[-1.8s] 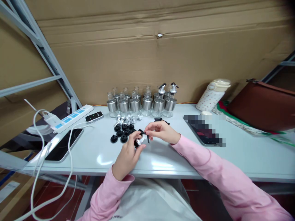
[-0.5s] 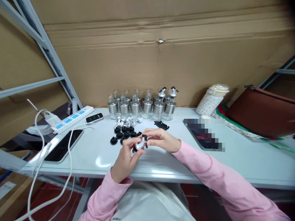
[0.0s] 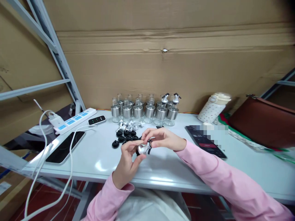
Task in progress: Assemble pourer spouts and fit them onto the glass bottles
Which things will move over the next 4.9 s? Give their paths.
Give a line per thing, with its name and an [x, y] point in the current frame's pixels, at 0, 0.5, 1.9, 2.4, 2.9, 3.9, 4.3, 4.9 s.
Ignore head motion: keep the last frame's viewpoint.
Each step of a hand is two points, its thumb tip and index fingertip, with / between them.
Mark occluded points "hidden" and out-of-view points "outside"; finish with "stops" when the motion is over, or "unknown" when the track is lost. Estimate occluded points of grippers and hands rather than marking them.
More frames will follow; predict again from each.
silver pourer spout with black lever and stopper: [144, 148] [155, 106] [176, 142] [155, 133] [160, 133] [150, 94] [151, 96] [152, 97]
glass bottle with steel sleeve: [150, 112] [150, 112] [153, 149] [154, 150] [154, 152] [148, 109] [147, 111] [150, 113]
left hand: [142, 154]/[136, 144] [138, 151]/[133, 142] [156, 162]/[145, 138] [158, 163]/[148, 140] [159, 165]/[150, 140] [164, 182]/[166, 160] [165, 183]/[164, 162] [158, 176]/[161, 163]
right hand: [151, 149]/[145, 145] [155, 100]/[151, 99] [167, 128]/[163, 129] [155, 122]/[151, 126] [153, 136]/[154, 132] [146, 98]/[146, 90] [146, 101]/[145, 94] [145, 122]/[146, 121]

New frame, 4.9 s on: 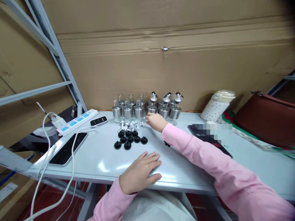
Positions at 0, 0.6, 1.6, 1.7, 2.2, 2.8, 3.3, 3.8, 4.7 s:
silver pourer spout body: [143, 122] [153, 123] [151, 146] [149, 145] [144, 142] [148, 146] [151, 146] [153, 147] [152, 142]
small black spout cap: hidden hidden hidden hidden [165, 141] [156, 144] [154, 138] [156, 141] [156, 136]
left hand: [161, 177]/[164, 163] [159, 167]/[162, 155] [150, 156]/[153, 145] [149, 154]/[152, 144] [144, 151]/[146, 140] [148, 154]/[151, 145] [149, 155]/[153, 146] [152, 158]/[156, 147] [150, 156]/[146, 138]
right hand: [147, 122]/[148, 121] [153, 123]/[154, 125] [156, 140]/[156, 142] [160, 132]/[162, 133] [163, 140]/[163, 139] [156, 145]/[156, 145] [155, 140]/[156, 136] [157, 145]/[157, 140] [157, 138]/[151, 138]

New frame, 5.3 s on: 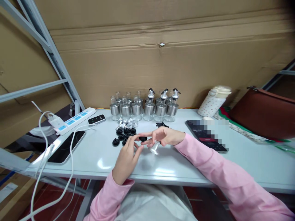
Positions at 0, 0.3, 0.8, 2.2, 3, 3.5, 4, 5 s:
silver pourer spout body: [154, 148] [158, 158] [165, 146] [164, 147] [155, 137] [154, 143] [156, 145] [157, 149]
round black ribbed stopper: [143, 139] [143, 139] [138, 145] [141, 141] [148, 146] [150, 147] [153, 150] [153, 154]
left hand: [141, 145]/[141, 137] [138, 145]/[138, 135] [141, 147]/[144, 142] [140, 145]/[140, 132] [144, 149]/[149, 137] [146, 152]/[149, 136] [148, 155]/[155, 140] [149, 157]/[158, 148]
right hand: [162, 145]/[154, 143] [169, 154]/[158, 151] [167, 141]/[162, 141] [174, 144]/[164, 143] [163, 136]/[156, 133] [164, 142]/[156, 137] [163, 142]/[155, 140] [166, 150]/[157, 143]

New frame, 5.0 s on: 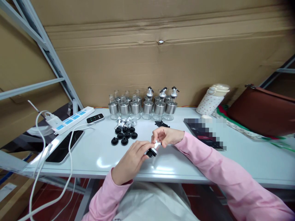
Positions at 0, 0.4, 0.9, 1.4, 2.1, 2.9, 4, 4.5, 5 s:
silver pourer spout body: [155, 147] [154, 146] [144, 137] [142, 138] [143, 141] [143, 145] [143, 136] [142, 137] [140, 136]
round black ribbed stopper: [152, 152] [151, 151] [142, 141] [141, 141] [142, 144] [143, 149] [143, 143] [140, 143] [139, 142]
left hand: [148, 155]/[157, 146] [146, 154]/[155, 144] [139, 142]/[142, 135] [141, 144]/[142, 135] [142, 149]/[144, 140] [141, 154]/[143, 148] [143, 147]/[145, 135] [141, 145]/[143, 135] [139, 144]/[142, 134]
right hand: [165, 148]/[155, 142] [164, 149]/[155, 141] [146, 138]/[146, 136] [143, 148]/[142, 139] [146, 149]/[143, 141] [147, 153]/[146, 146] [145, 147]/[147, 141] [156, 126]/[157, 127] [168, 127]/[170, 127]

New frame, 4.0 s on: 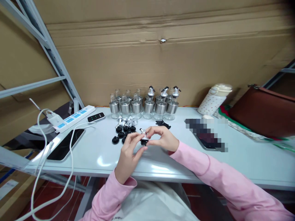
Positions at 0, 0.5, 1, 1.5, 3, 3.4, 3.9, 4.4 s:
silver pourer spout body: [144, 136] [143, 136] [141, 135] [142, 137] [149, 141] [152, 144] [151, 145] [147, 149]
round black ribbed stopper: [144, 142] [141, 142] [140, 141] [139, 143] [146, 146] [149, 150] [148, 151] [143, 150]
black spout lever: hidden hidden [169, 127] [169, 127] [153, 135] [154, 138] [152, 139] [150, 143]
left hand: [144, 146]/[146, 134] [142, 144]/[144, 135] [140, 143]/[143, 133] [139, 145]/[145, 138] [147, 149]/[152, 139] [151, 153]/[155, 143] [150, 156]/[154, 146] [146, 154]/[145, 148]
right hand: [146, 146]/[148, 140] [157, 125]/[158, 126] [169, 126]/[171, 126] [171, 125]/[171, 126] [157, 143]/[151, 134] [161, 150]/[152, 136] [160, 153]/[152, 137] [152, 158]/[146, 138]

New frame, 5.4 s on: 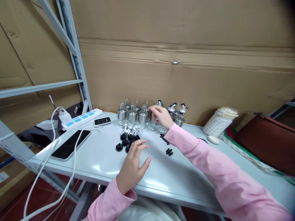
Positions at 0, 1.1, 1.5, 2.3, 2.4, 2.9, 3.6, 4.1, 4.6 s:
glass bottle with steel sleeve: [143, 117] [152, 130] [149, 154] [151, 157] [151, 157] [153, 157] [149, 156] [147, 149] [145, 117]
black spout lever: hidden [168, 114] [169, 116] [170, 123] [173, 125] hidden hidden [150, 115] [152, 97]
left hand: [148, 157]/[149, 148] [134, 144]/[142, 146] [142, 153]/[153, 155] [143, 153]/[152, 156] [144, 153]/[152, 156] [145, 153]/[152, 155] [142, 152]/[151, 153] [140, 150]/[152, 153] [145, 152]/[150, 153]
right hand: [150, 108]/[148, 113] [160, 111]/[161, 114] [167, 118]/[161, 125] [162, 114]/[162, 106] [162, 114]/[161, 104] [158, 126]/[158, 118] [149, 119]/[150, 116] [143, 127]/[147, 122] [145, 104]/[147, 99]

